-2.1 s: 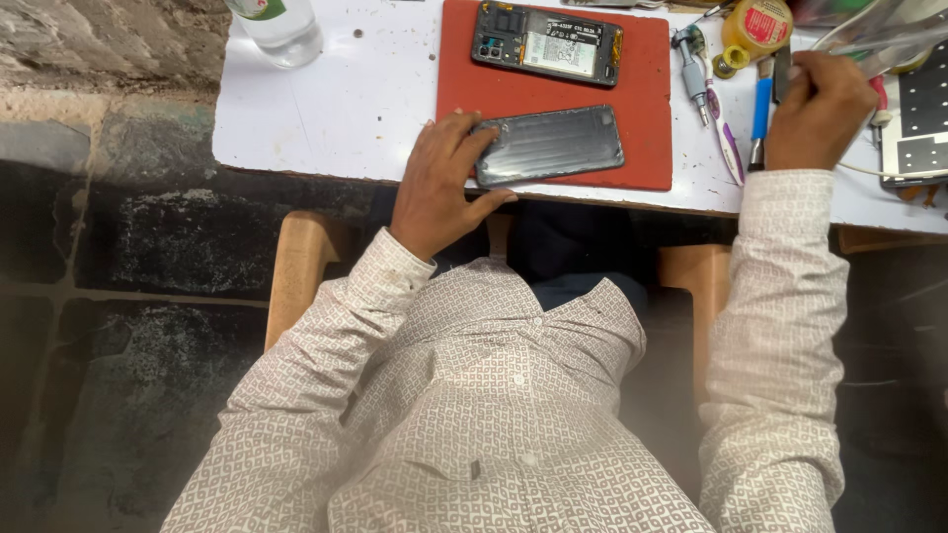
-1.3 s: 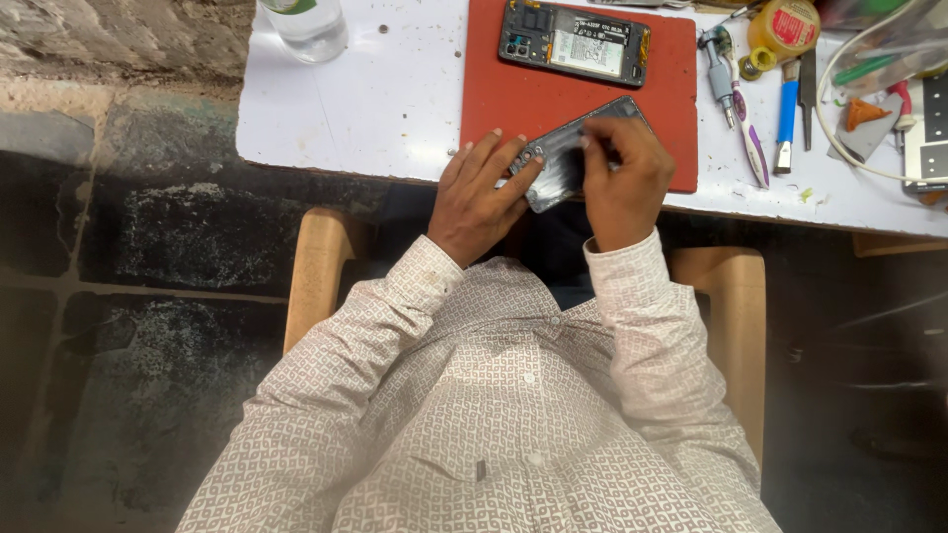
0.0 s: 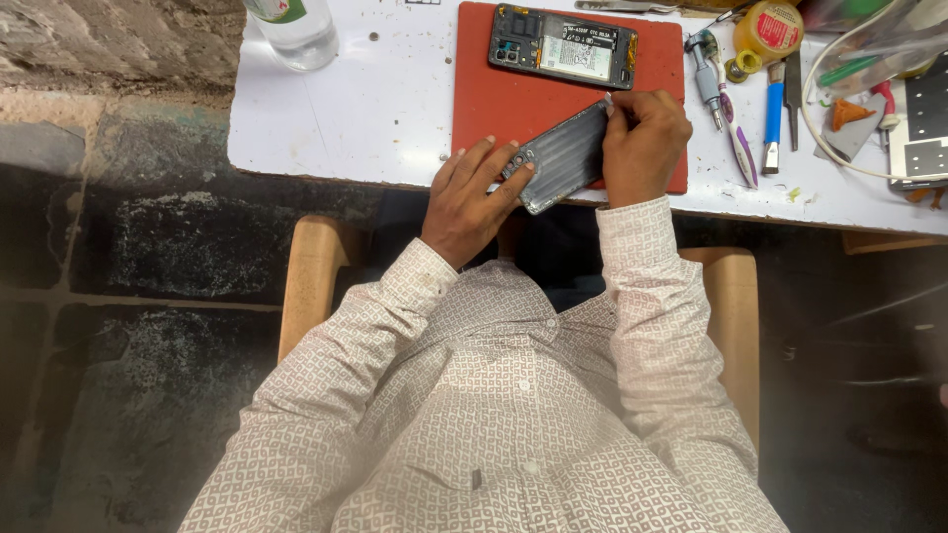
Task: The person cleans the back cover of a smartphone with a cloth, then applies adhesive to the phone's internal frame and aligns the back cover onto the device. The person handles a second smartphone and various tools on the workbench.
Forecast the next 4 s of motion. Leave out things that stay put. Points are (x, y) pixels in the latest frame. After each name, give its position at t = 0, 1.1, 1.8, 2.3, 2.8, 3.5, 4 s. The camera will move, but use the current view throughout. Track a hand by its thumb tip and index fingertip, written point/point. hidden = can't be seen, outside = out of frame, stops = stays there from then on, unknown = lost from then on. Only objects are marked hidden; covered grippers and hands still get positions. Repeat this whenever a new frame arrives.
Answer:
small metal scraper blade: (607, 102) (586, 120) (592, 108) (596, 109) (554, 138) (609, 101) (603, 105)
right hand: (614, 98)/(617, 90) (584, 119)/(577, 110) (585, 115)/(585, 109) (597, 107)/(594, 102) (563, 131)/(562, 131) (598, 92)/(603, 90) (596, 99)/(596, 97)

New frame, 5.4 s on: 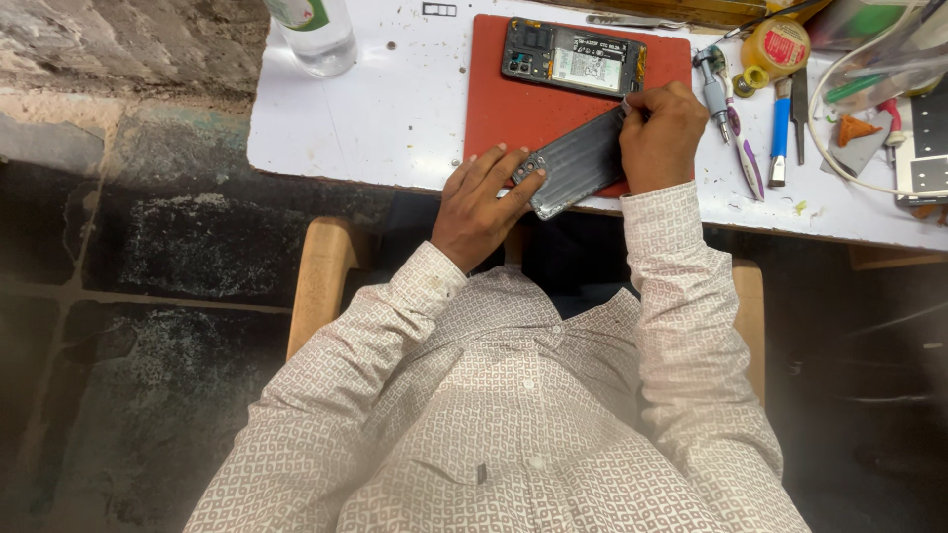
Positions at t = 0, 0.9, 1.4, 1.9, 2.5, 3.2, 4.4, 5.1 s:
dark phone back cover: (578, 161) (642, 210) (751, 209) (809, 210) (690, 237) (596, 181) (606, 171) (612, 166)
small metal scraper blade: (625, 108) (658, 204) (763, 201) (839, 212) (698, 216) hidden (552, 139) (549, 145)
left hand: (536, 200)/(547, 167) (581, 291)/(586, 253) (470, 210)/(476, 196) (395, 212)/(412, 196) (596, 238)/(585, 153) (569, 226)/(571, 177) (566, 214)/(564, 171) (567, 210)/(566, 171)
right hand: (629, 92)/(628, 82) (658, 209)/(659, 202) (764, 202)/(769, 198) (838, 207)/(851, 209) (707, 216)/(712, 212) (602, 150)/(602, 138) (564, 141)/(559, 130) (567, 132)/(559, 123)

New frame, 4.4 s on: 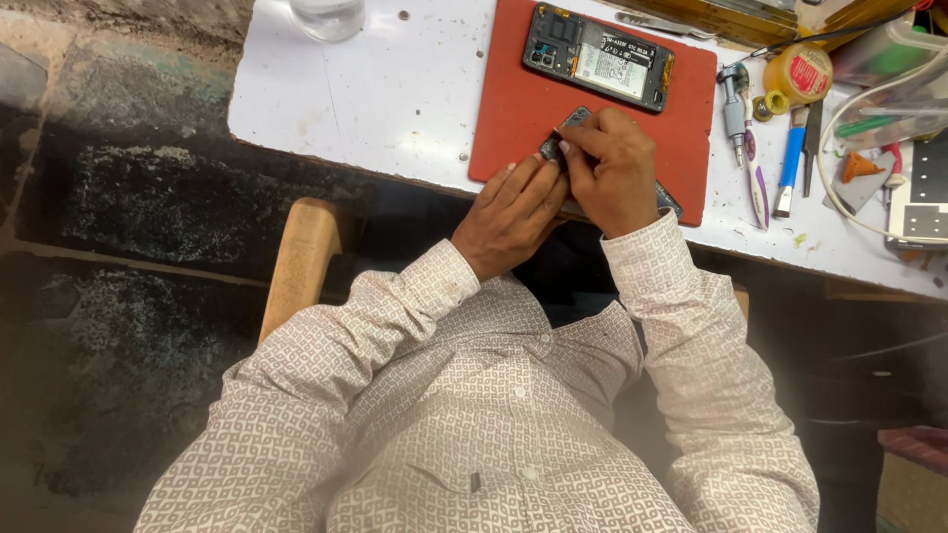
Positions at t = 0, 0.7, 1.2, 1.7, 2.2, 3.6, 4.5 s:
small metal scraper blade: (557, 136) (553, 142) (574, 119) (567, 125) (565, 140) (560, 136) (561, 131)

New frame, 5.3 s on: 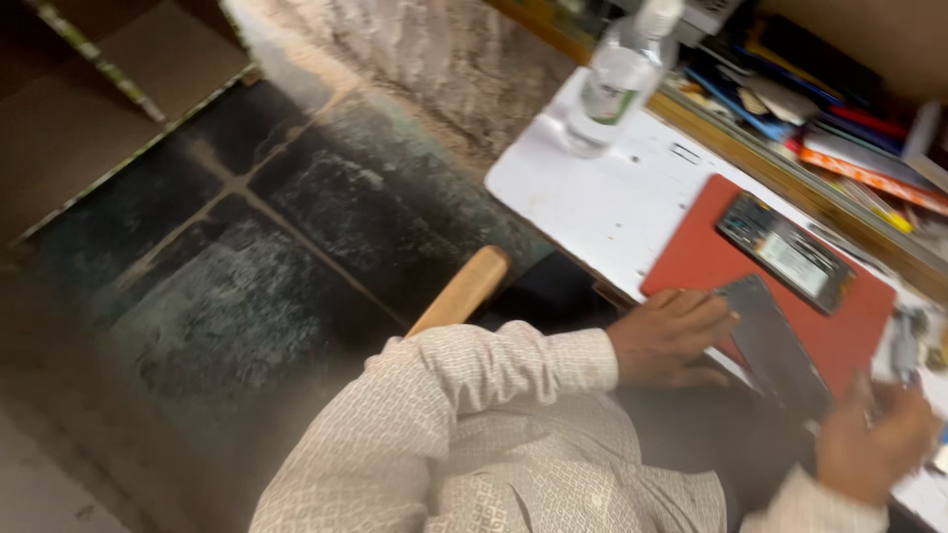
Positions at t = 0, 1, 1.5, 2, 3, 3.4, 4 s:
black smartphone with lit screen: hidden hidden hidden (243, 22) (633, 210) stops
small metal scraper blade: hidden hidden hidden hidden (848, 428) (835, 414) (831, 407)
left hand: (718, 381)/(735, 309) outside unknown
right hand: (845, 370)/(859, 382) (854, 356)/(861, 356) unknown

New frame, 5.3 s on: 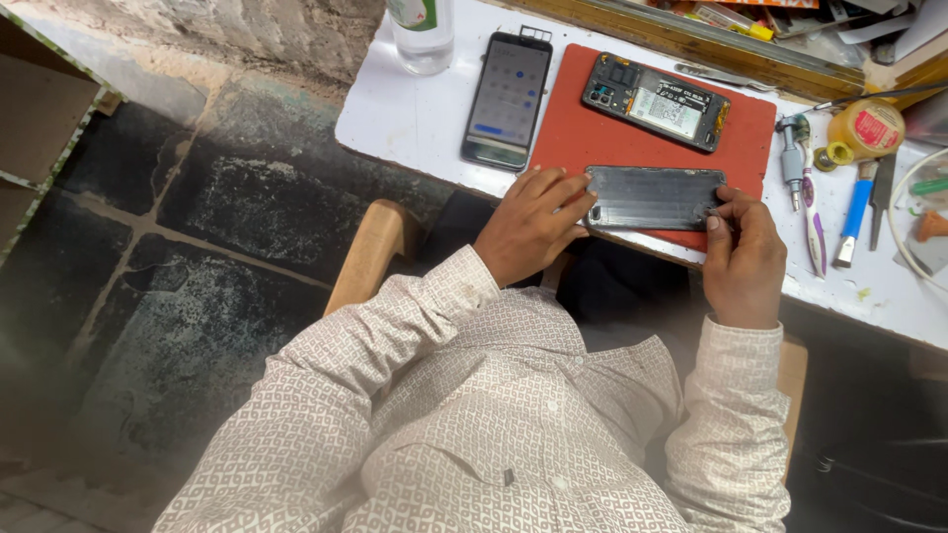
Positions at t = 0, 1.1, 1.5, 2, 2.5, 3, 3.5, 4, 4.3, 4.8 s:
small metal scraper blade: (713, 215) (644, 194) (691, 176) (621, 192) (623, 195) (622, 196) (597, 196) (592, 197) (591, 202) (589, 213)
left hand: (581, 239)/(590, 201) (589, 244)/(602, 231) stops
right hand: (716, 218)/(724, 214) (653, 194)/(656, 187) (698, 181)/(702, 171) (633, 199)/(636, 191) (638, 194)/(639, 191) (637, 192)/(640, 192) (618, 199)/(619, 196) (616, 200)/(617, 194) (623, 193)/(625, 189) (607, 217)/(599, 205)

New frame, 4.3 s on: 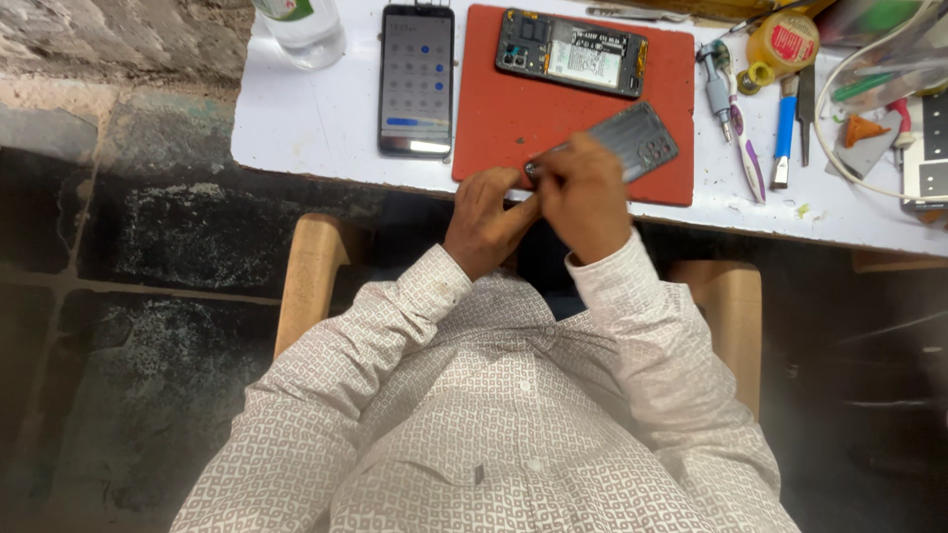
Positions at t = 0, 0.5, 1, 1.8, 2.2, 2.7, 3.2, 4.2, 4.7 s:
small metal scraper blade: (533, 167) (534, 178) (534, 159) (530, 145) (535, 153) (533, 150) (534, 149) (534, 150) (532, 136)
right hand: (563, 152)/(564, 147) (552, 179)/(542, 168) (551, 163)/(547, 158) (548, 150)/(542, 147) (549, 152)/(545, 150) (550, 153)/(544, 151) (550, 148)/(544, 144) (549, 150)/(546, 145) (553, 137)/(550, 134)

